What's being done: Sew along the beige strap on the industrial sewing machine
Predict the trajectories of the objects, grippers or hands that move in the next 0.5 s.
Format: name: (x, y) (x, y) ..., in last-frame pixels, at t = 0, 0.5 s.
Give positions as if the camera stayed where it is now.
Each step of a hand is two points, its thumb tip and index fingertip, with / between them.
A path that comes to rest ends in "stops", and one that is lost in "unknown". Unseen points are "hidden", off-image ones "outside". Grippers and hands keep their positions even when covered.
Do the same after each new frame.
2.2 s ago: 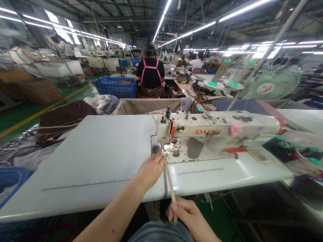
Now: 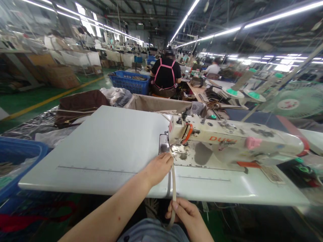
beige strap: (174, 185) (165, 185)
right hand: (172, 200)/(168, 211) (162, 208)/(161, 222)

